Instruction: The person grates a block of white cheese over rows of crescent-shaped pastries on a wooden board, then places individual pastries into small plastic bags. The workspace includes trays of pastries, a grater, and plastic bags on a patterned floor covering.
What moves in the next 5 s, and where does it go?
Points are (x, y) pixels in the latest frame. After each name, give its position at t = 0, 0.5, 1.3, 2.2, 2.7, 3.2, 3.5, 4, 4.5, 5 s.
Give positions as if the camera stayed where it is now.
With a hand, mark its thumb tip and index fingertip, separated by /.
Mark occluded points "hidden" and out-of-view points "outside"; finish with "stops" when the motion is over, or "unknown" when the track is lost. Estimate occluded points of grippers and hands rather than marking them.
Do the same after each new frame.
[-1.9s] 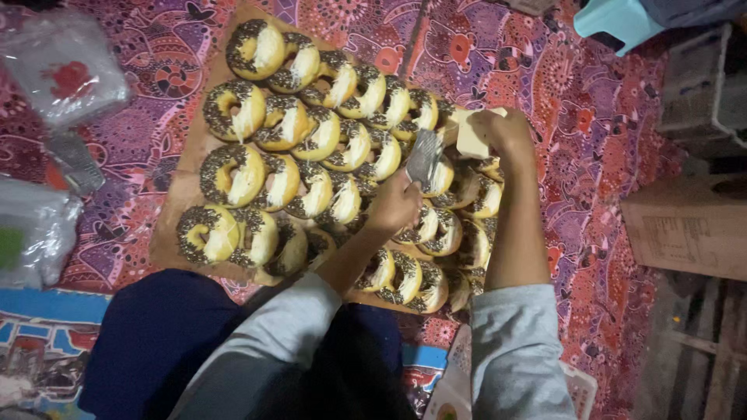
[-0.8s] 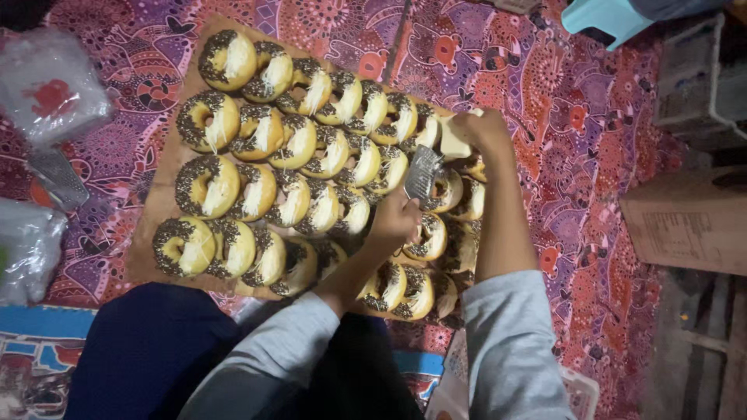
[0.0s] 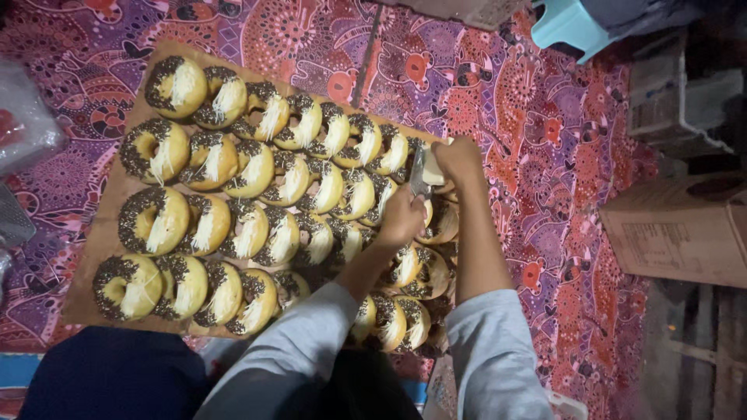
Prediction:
metal hand grater: (419, 170) (436, 200) (449, 197) (466, 190) (466, 204) (485, 253) (461, 238) (459, 242) (457, 236) (460, 244)
block of white cheese: (434, 165) (468, 167) (461, 174) (479, 187) (473, 182) (507, 201) (489, 238) (469, 228) (476, 238) (474, 234)
left hand: (423, 197)/(423, 197) (434, 228)/(436, 225) (449, 222)/(448, 226) (467, 214)/(465, 206) (466, 225)/(461, 225) (473, 276)/(472, 280) (461, 262)/(459, 266) (457, 268)/(457, 270) (459, 256)/(456, 259) (461, 271)/(458, 273)
right hand: (437, 145)/(447, 155) (466, 152)/(466, 153) (462, 158)/(469, 161) (481, 171)/(482, 174) (471, 167)/(478, 172) (505, 192)/(509, 187) (486, 225)/(485, 221) (468, 214)/(470, 214) (475, 224)/(476, 222) (474, 217)/(474, 219)

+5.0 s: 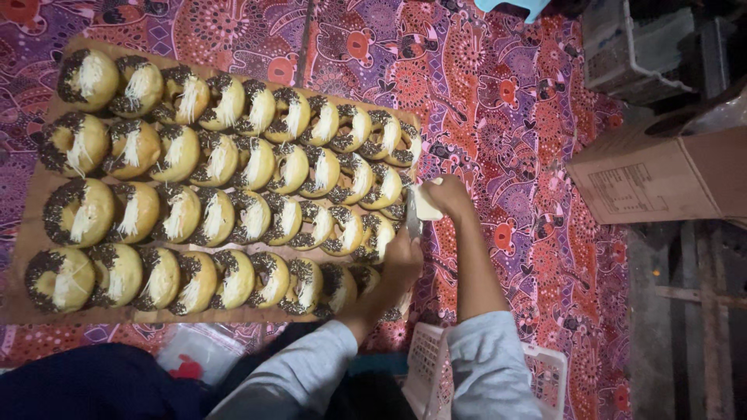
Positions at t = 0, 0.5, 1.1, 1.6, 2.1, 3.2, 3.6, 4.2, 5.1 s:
metal hand grater: (412, 213) (419, 253) (405, 259) (92, 320) (15, 333) outside stops
block of white cheese: (427, 202) (432, 192) (447, 193) (223, 196) hidden outside stops
stack of clear bags with red logo: (198, 356) (198, 356) (198, 356) (198, 356) (198, 356) (144, 363) (109, 383) outside outside
left hand: (416, 240)/(415, 242) (413, 282)/(414, 281) (396, 289)/(392, 288) (133, 370)/(125, 357) (41, 372)/(49, 363) (146, 311)/(115, 298) (130, 344)/(112, 316) (118, 333)/(118, 319) (29, 389)/(18, 388)
right hand: (426, 186)/(429, 189) (429, 181)/(430, 180) (447, 175)/(452, 174) (221, 208)/(228, 165) (13, 325)/(22, 301) (209, 336)/(228, 314) (129, 341)/(136, 314) (269, 307)/(277, 299) outside

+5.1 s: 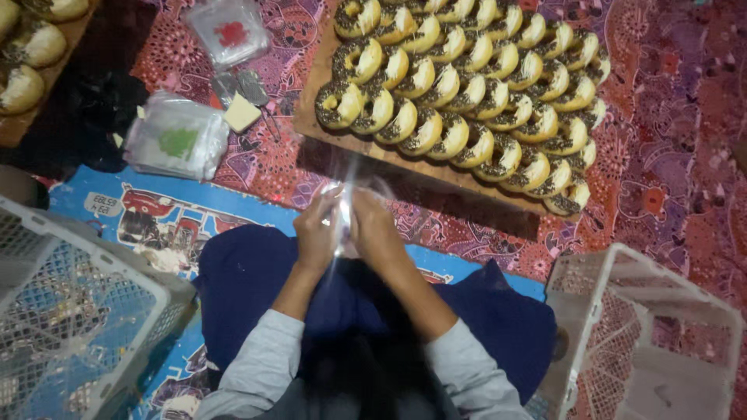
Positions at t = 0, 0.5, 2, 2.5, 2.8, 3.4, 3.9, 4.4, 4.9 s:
chocolate and cheese ring pastry: (340, 105) (340, 105) (282, 240) (240, 304) (238, 288) (244, 297) (323, 271) (410, 248) (410, 248)
clear bag with red logo: (347, 210) (316, 170) (258, 240) (221, 298) (225, 282) (241, 302) (321, 271) (411, 248) (411, 248)
left hand: (335, 208)/(335, 202) (304, 213)/(312, 174) (307, 273)/(298, 248) (245, 283)/(249, 271) (231, 286)/(237, 274) (220, 297)/(236, 291) (306, 275)/(303, 275) (348, 231)/(353, 223) (340, 210)/(341, 201)
right hand: (347, 216)/(342, 200) (316, 215)/(311, 172) (308, 257)/(302, 223) (250, 292)/(236, 275) (297, 256)/(291, 236) (279, 270)/(275, 271) (346, 260)/(346, 253) (370, 223)/(377, 211) (360, 216)/(356, 199)

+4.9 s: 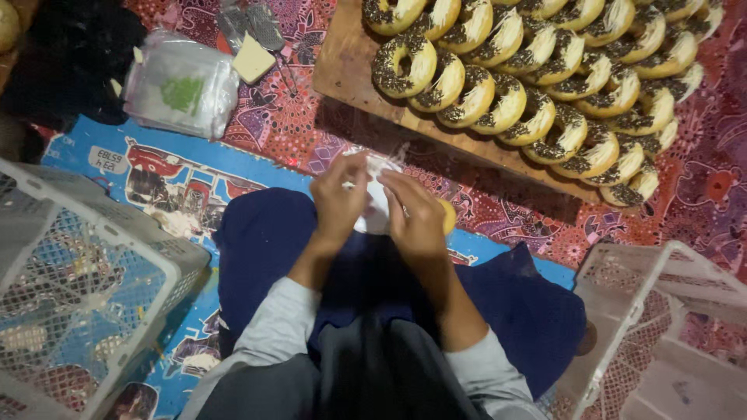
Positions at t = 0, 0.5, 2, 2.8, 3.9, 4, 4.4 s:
chocolate and cheese ring pastry: (404, 65) (404, 65) (419, 123) (417, 69) (415, 64) (411, 70) (385, 171)
clear bag with red logo: (371, 182) (368, 140) (354, 121) (378, 170) (318, 117) (319, 120) (327, 118)
left hand: (365, 168)/(367, 157) (341, 122)/(334, 111) (311, 97)/(318, 92) (365, 173)/(363, 158) (303, 104)/(296, 94) (299, 100)/(298, 91) (297, 97)/(303, 84)
right hand: (389, 180)/(385, 160) (372, 225)/(363, 212) (405, 144)/(445, 106) (394, 172)/(391, 162) (411, 113)/(449, 49) (408, 105)/(444, 34) (380, 199)/(418, 144)

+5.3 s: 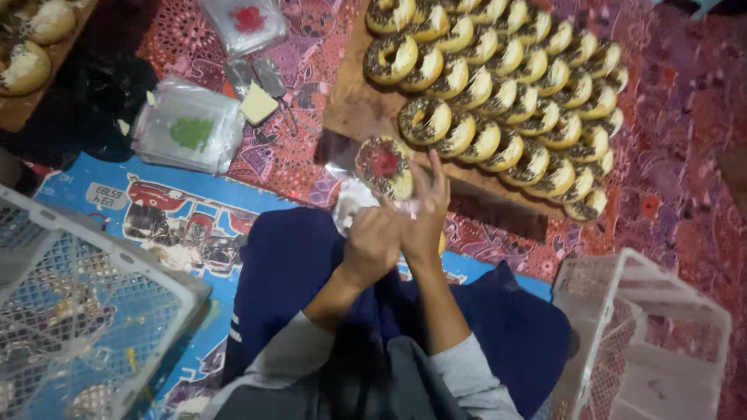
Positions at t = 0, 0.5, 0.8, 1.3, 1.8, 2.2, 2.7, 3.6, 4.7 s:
chocolate and cheese ring pastry: (384, 167) (314, 239) (284, 298) (289, 279) (299, 279) (288, 299) (295, 274) (429, 238) (429, 238)
chocolate and cheese ring pastry: (425, 121) (425, 121) (425, 121) (425, 121) (425, 121) (425, 121) (425, 121) (425, 121) (410, 125)
clear bag with red logo: (379, 165) (316, 239) (281, 290) (293, 267) (300, 276) (287, 301) (297, 274) (429, 238) (429, 238)
clear bag with red logo: hidden hidden hidden hidden hidden hidden hidden (371, 213) (334, 158)
left hand: (396, 225)/(399, 214) (290, 249)/(296, 239) (266, 265)/(273, 255) (264, 276)/(271, 266) (276, 281)/(282, 269) (229, 275)/(257, 266) (263, 282)/(262, 295) (373, 223)/(366, 207) (304, 141)/(322, 137)
right hand: (384, 197)/(411, 163) (323, 250)/(329, 230) (286, 279)/(280, 266) (336, 268)/(336, 252) (358, 234)/(355, 225) (311, 280)/(298, 270) (325, 271)/(326, 276) (381, 214)/(386, 207) (410, 156)/(432, 104)

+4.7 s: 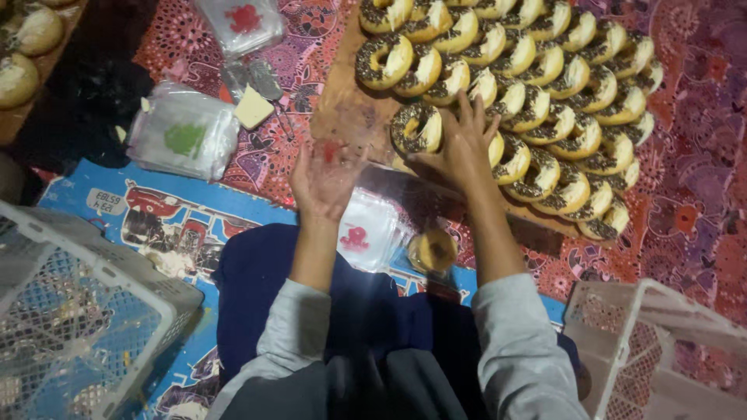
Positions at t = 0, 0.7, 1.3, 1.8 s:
chocolate and cheese ring pastry: (417, 129) (379, 164) (304, 243) (266, 311)
clear bag with red logo: (334, 163) (374, 157) (298, 246) (261, 305)
left hand: (302, 145)/(321, 141) (373, 208)/(375, 184) (296, 274)/(300, 260) (254, 284)/(267, 277)
right hand: (417, 161)/(443, 104) (365, 199)/(410, 153) (319, 270)/(324, 240) (259, 294)/(239, 272)

